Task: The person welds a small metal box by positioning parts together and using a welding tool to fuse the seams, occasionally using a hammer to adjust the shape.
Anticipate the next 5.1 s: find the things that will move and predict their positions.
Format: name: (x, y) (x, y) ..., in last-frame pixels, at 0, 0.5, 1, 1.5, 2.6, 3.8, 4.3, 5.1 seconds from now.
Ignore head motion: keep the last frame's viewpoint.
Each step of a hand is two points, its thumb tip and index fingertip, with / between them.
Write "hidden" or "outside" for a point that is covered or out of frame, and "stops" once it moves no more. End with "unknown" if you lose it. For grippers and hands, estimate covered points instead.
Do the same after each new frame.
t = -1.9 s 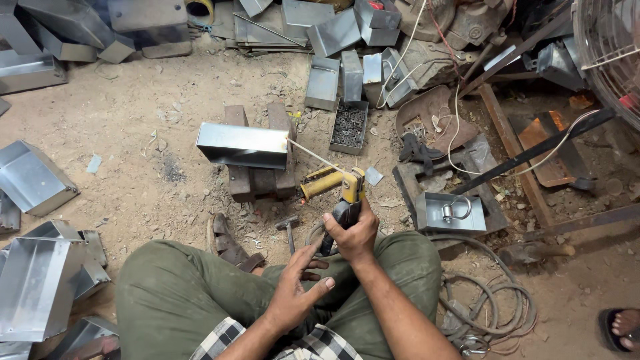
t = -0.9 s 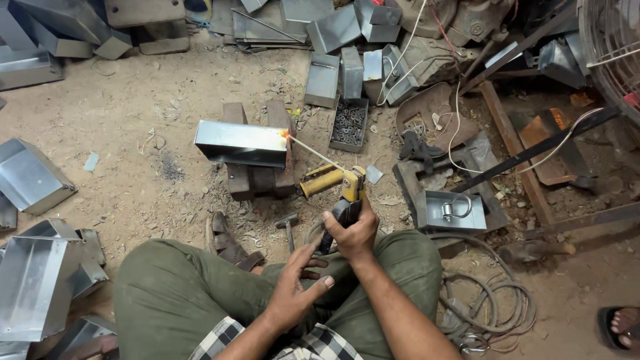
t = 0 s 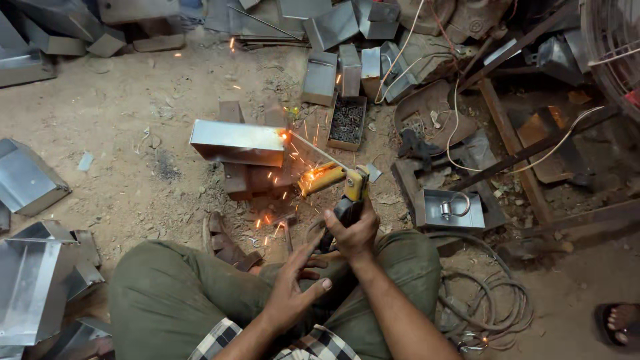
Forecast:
yellow and black welding electrode holder: (350, 202) (351, 197) (350, 196) (359, 200) (372, 198) (367, 193) (361, 200) (358, 201)
left hand: (329, 284)/(319, 237) (327, 287)/(317, 240) (326, 287)/(316, 239) (329, 288)/(321, 239) (234, 135)/(236, 137) (330, 183)/(330, 154) outside/(483, 359) (308, 213)/(284, 182)
right hand: (328, 211)/(346, 201) (326, 207)/(345, 195) (326, 208)/(343, 194) (337, 208)/(355, 197) (349, 202)/(367, 195) (343, 202)/(361, 196) (335, 205)/(355, 195) (333, 207)/(353, 198)

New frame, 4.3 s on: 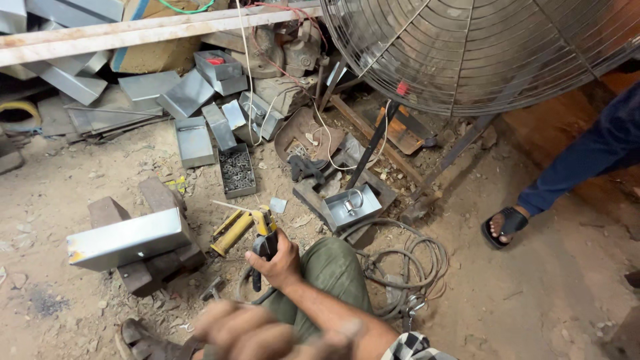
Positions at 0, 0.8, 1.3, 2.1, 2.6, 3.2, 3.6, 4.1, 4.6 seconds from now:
small sheet-metal box: (128, 241) (128, 241) (128, 241) (128, 241) (128, 241) (128, 241) (128, 241) (136, 241) (143, 248)
yellow and black welding electrode holder: (265, 240) (262, 242) (248, 252) (319, 193) (436, 260) (426, 299) (417, 302) (401, 300) (401, 300)
metal hammer: (214, 292) (214, 292) (214, 292) (214, 292) (214, 292) (214, 292) (214, 292) (214, 292) (237, 324)
left hand: (377, 327)/(358, 320) (202, 278)/(158, 263) (256, 315)/(239, 294) (256, 318)/(252, 300) (255, 321)/(254, 307) (254, 325)/(252, 312) (253, 320)/(252, 308) (161, 241)/(150, 209) (169, 260)/(172, 259)
right hand: (246, 255)/(263, 237) (244, 258)/(262, 240) (231, 271)/(251, 246) (309, 207)/(320, 181) (424, 264)/(435, 252) (425, 283)/(428, 291) (419, 285)/(418, 285) (289, 300)/(289, 278) (242, 323)/(247, 315)

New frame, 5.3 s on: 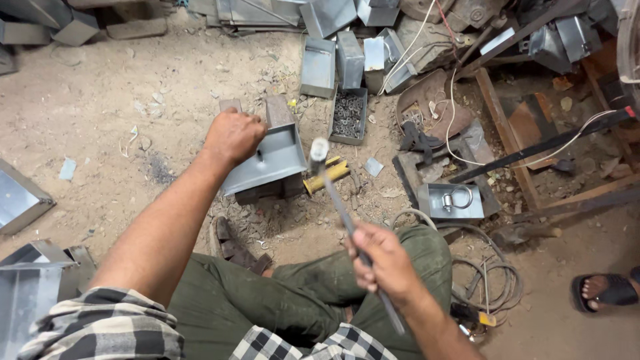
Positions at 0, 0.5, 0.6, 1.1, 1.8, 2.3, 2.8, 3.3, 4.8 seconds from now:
small sheet-metal box: (262, 160) (263, 162) (264, 152) (231, 135) (254, 148) (254, 147) (246, 148) (245, 152) (267, 152)
metal hammer: (350, 228) (351, 226) (358, 232) (356, 249) (311, 212) (349, 221) (342, 207) (327, 200) (307, 251)
left hand: (252, 132)/(252, 140) (253, 136)/(255, 140) (248, 123)/(249, 132) (204, 145)/(202, 147) (216, 160)/(216, 160) (217, 152)/(219, 152) (214, 150)/(216, 153) (211, 155)/(212, 156) (279, 139)/(277, 127)
right hand: (354, 238)/(339, 235) (355, 232)/(346, 230) (357, 241)/(347, 228) (352, 258)/(345, 248) (323, 226)/(319, 203) (348, 242)/(344, 221) (345, 229)/(332, 211) (326, 220)/(318, 200) (305, 266)/(311, 242)

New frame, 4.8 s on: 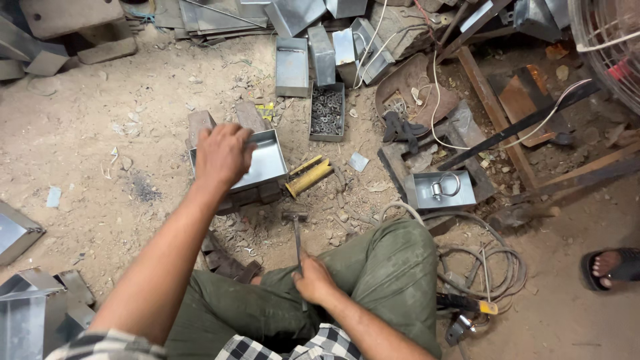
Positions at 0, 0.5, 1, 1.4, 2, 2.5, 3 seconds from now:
small sheet-metal box: (245, 162) (233, 165) (239, 163) (238, 162) (219, 144) (206, 151) (226, 154)
left hand: (252, 148)/(250, 136) (261, 193)/(284, 150) (251, 197)/(281, 151) (249, 192)/(280, 150) (249, 170)/(212, 132) (207, 170)/(187, 148) (204, 155)/(205, 140)
right hand: (295, 271)/(299, 246) (283, 270)/(294, 248) (282, 270)/(295, 245) (284, 272)/(295, 246) (285, 270)/(294, 247) (317, 260)/(318, 242) (470, 300)/(460, 301)

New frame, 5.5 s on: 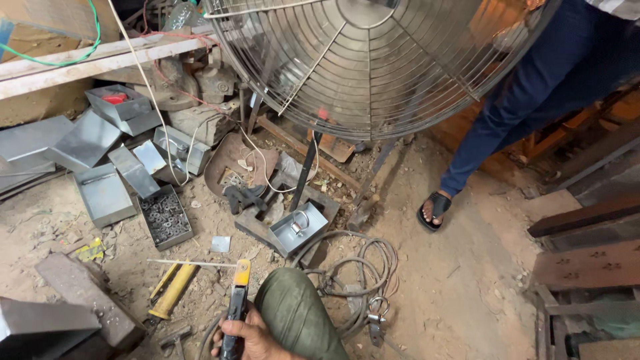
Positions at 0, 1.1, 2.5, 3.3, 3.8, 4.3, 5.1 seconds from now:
small sheet-metal box: (42, 328) (13, 323) (21, 325) (9, 326) stops
yellow and black welding electrode holder: (237, 305) (163, 338) (163, 340) (160, 342) (162, 341) (159, 341) (189, 325)
left hand: (37, 329)/(21, 309) outside outside outside stops
right hand: (227, 323)/(230, 304) outside/(172, 340) outside/(172, 341) outside/(171, 346) outside/(173, 341) outside/(170, 346) outside/(195, 328)

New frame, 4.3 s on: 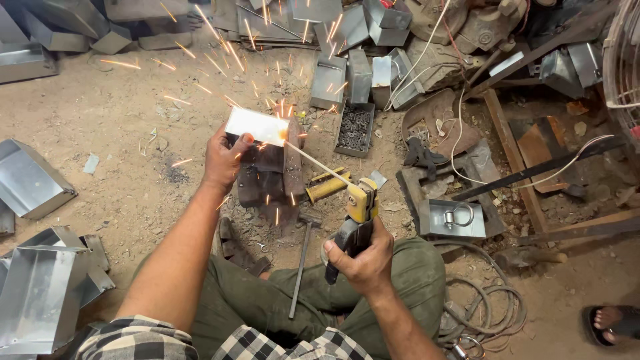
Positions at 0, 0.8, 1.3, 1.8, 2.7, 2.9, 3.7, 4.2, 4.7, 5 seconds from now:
small sheet-metal box: (257, 136) (257, 136) (259, 135) (259, 135) (254, 156) (265, 151) (258, 152) stops
yellow and black welding electrode holder: (356, 224) (377, 229) (366, 248) (363, 241) (366, 238) (368, 240) (355, 224) (350, 224) stops
left hand: (250, 135)/(249, 125) (249, 134)/(249, 124) (251, 133)/(245, 114) (274, 168)/(231, 159) (258, 143)/(262, 138) (262, 137)/(266, 133) (335, 272)/(327, 245) (327, 271)/(324, 248) stops
right hand: (328, 243)/(347, 231) (347, 246)/(367, 232) (339, 256)/(358, 245) (336, 248)/(357, 238) (339, 246)/(360, 238) (339, 247)/(360, 240) (330, 234)/(348, 225) (325, 235)/(343, 229) stops

